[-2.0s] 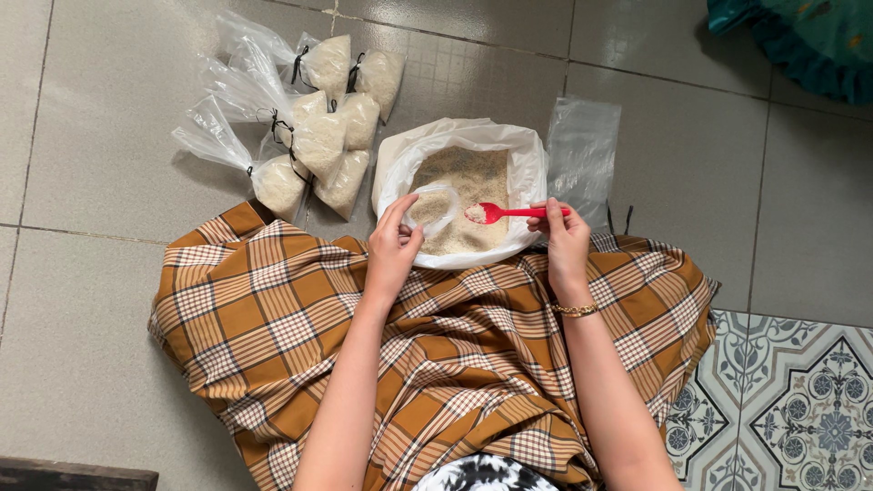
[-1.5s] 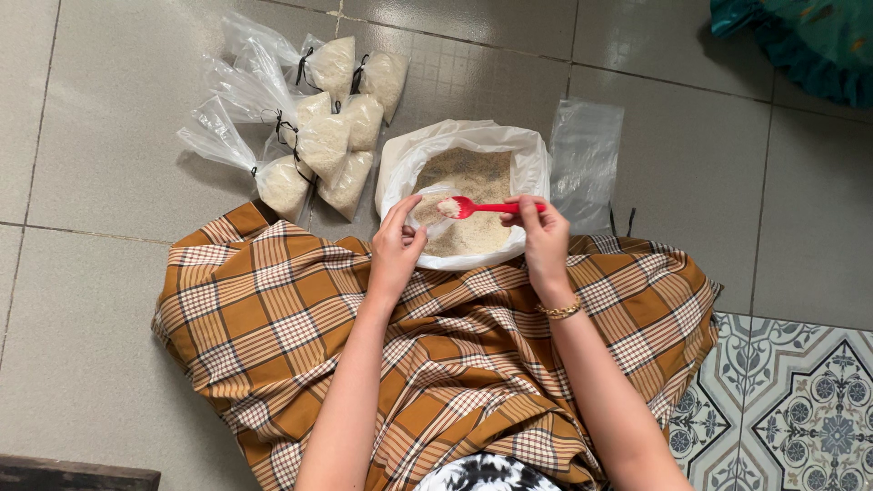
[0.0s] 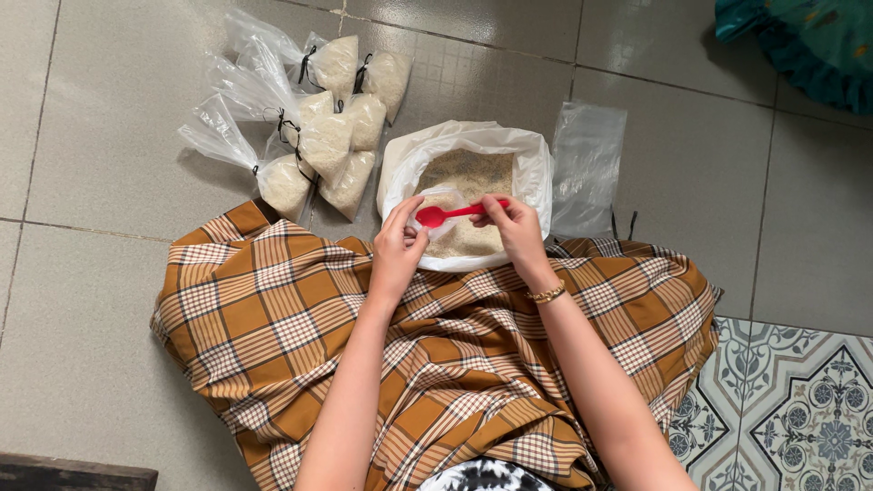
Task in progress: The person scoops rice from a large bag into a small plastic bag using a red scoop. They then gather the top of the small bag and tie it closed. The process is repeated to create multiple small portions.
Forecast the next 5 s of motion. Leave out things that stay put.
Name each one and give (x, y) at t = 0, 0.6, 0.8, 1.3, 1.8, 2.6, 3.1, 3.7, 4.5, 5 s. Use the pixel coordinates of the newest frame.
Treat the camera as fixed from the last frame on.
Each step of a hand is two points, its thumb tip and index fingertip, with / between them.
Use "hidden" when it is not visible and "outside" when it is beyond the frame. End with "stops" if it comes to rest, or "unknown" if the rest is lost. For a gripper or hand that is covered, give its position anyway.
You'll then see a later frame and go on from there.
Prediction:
red plastic spoon: (462, 211) (472, 206) (467, 210) (518, 201) (519, 195) (521, 207) (472, 210) (476, 205) (515, 186) (507, 195)
right hand: (489, 197)/(476, 203) (502, 198)/(488, 201) (496, 199)/(483, 204) (553, 195)/(536, 196) (539, 198)/(532, 194) (557, 199)/(539, 202) (499, 204)/(485, 204) (499, 209)/(492, 203) (535, 185)/(526, 183) (532, 186)/(517, 189)

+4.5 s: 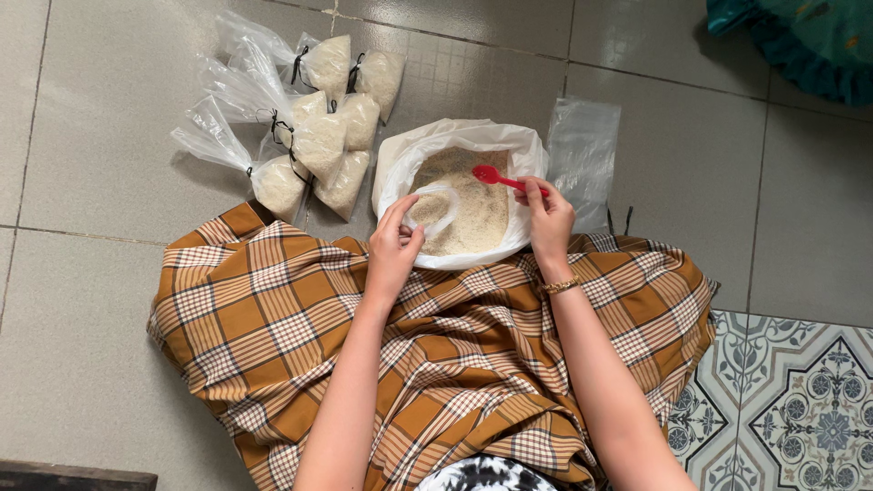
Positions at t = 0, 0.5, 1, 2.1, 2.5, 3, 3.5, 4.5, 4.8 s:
red plastic spoon: (510, 183) (501, 192) (514, 198) (467, 204) (521, 197) (515, 207) (520, 209) (460, 210) (466, 209)
right hand: (529, 182)/(521, 180) (526, 183)/(512, 187) (550, 188)/(532, 192) (491, 205)/(483, 201) (554, 193)/(538, 194) (535, 202)/(525, 202) (554, 201)/(538, 204) (483, 206)/(475, 203) (485, 218)/(481, 209)

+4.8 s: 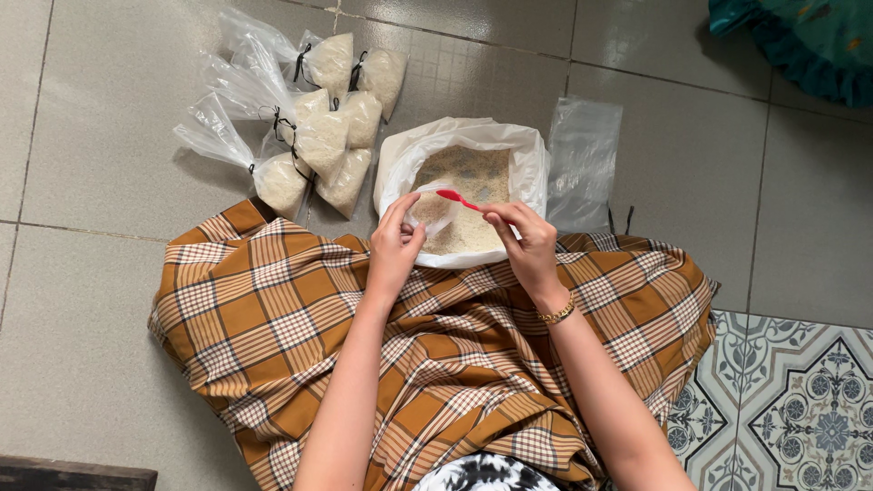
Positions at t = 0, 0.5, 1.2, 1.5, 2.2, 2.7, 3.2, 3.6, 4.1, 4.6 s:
red plastic spoon: (472, 206) (528, 211) (511, 220) (545, 231) stops
small open clear plastic bag of rice: (434, 210) (432, 207) (434, 208) (434, 208) (439, 211) (456, 228) (465, 232) (471, 234) stops
left hand: (424, 226)/(418, 193) (423, 226)/(418, 193) (424, 228)/(418, 195) (424, 228)/(418, 195) (425, 227)/(422, 197) (431, 222)/(431, 205) (440, 218)/(443, 220) (452, 221)/(454, 221) (464, 225)/(460, 225) (460, 221)/(457, 209)
right hand: (490, 216)/(485, 208) (552, 204)/(538, 205) (524, 207)/(532, 199) (524, 196)/(528, 190) (455, 192)/(457, 188) (480, 228)/(479, 217) (491, 223)/(482, 220) (490, 225)/(490, 216) (490, 226)/(489, 221) (486, 222)/(488, 212)

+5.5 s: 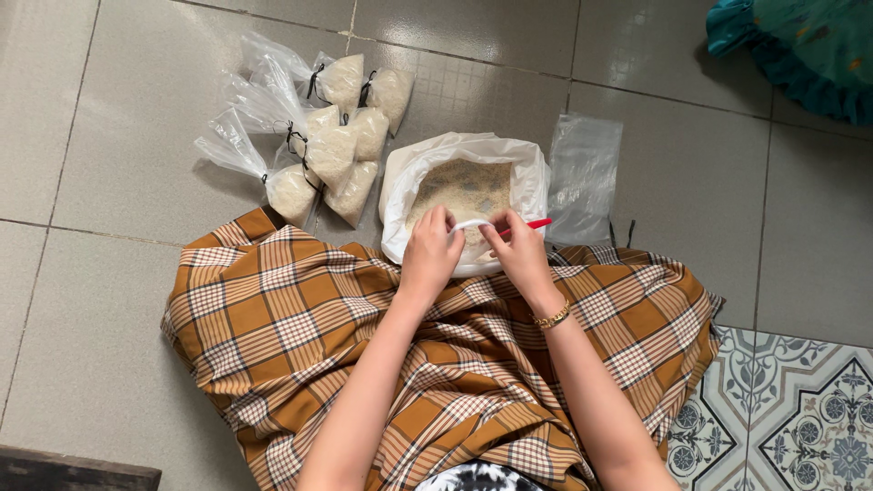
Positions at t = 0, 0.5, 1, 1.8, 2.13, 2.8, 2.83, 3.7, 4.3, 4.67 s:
small open clear plastic bag of rice: (472, 236) (469, 239) (474, 233) (472, 237) (474, 236) (476, 225) (476, 224) (472, 234) (479, 215) (467, 217)
left hand: (462, 229)/(450, 224) (451, 247)/(444, 236) (466, 228)/(454, 205) (466, 224)/(468, 228) (464, 230)/(457, 227) (467, 228)/(457, 209) (466, 233)/(457, 213) (452, 226)/(454, 215) (452, 203)/(446, 192) (442, 204)/(446, 214)
right hand: (483, 226)/(491, 226) (488, 240)/(490, 228) (488, 222)/(490, 215) (491, 218)/(486, 222) (484, 215)/(491, 208) (491, 212)/(499, 212) (491, 214)/(499, 212) (498, 229)/(493, 226) (508, 205)/(512, 199) (496, 217)/(498, 212)

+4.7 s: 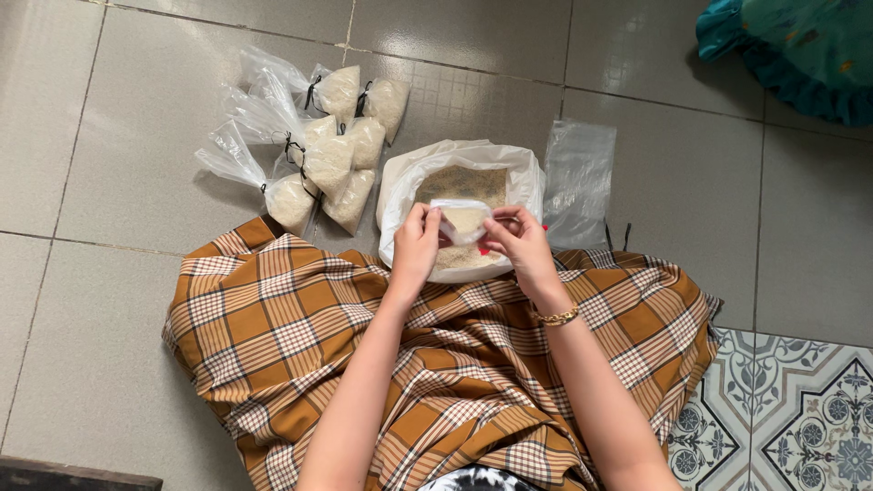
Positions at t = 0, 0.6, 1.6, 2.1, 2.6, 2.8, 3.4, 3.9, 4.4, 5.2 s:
left hand: (438, 208)/(442, 218) (442, 239)/(427, 232) (441, 211)/(439, 201) (448, 218)/(443, 220) (444, 238)/(432, 234) (443, 234)/(430, 227) (450, 205)/(440, 202) (446, 208)/(436, 209) (453, 243)/(441, 242) (462, 214)/(454, 208)
right hand: (491, 220)/(493, 216) (491, 233)/(505, 229) (495, 209)/(506, 200) (497, 222)/(498, 220) (501, 235)/(509, 229) (498, 233)/(510, 226) (496, 202)/(502, 200) (498, 211)/(507, 203) (506, 241)/(510, 240) (497, 209)/(506, 207)

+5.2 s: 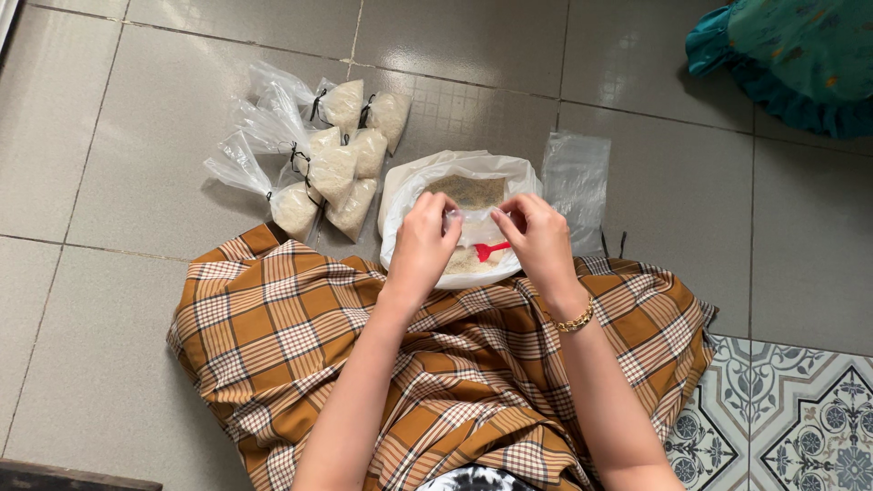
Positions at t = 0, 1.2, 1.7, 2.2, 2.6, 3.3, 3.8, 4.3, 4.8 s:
left hand: (460, 218)/(452, 212) (450, 209)/(443, 201) (462, 229)/(445, 227) (456, 211)/(439, 209) (454, 217)/(449, 207) (448, 215)/(453, 201) (451, 228)/(454, 202) (447, 224)/(433, 188) (462, 205)/(459, 197)
right hand: (494, 214)/(503, 212) (497, 219)/(501, 210) (507, 223)/(516, 225) (517, 221)/(523, 217) (515, 231)/(521, 218) (516, 214)/(518, 212) (504, 239)/(514, 203) (503, 235)/(518, 198) (503, 210)/(501, 192)

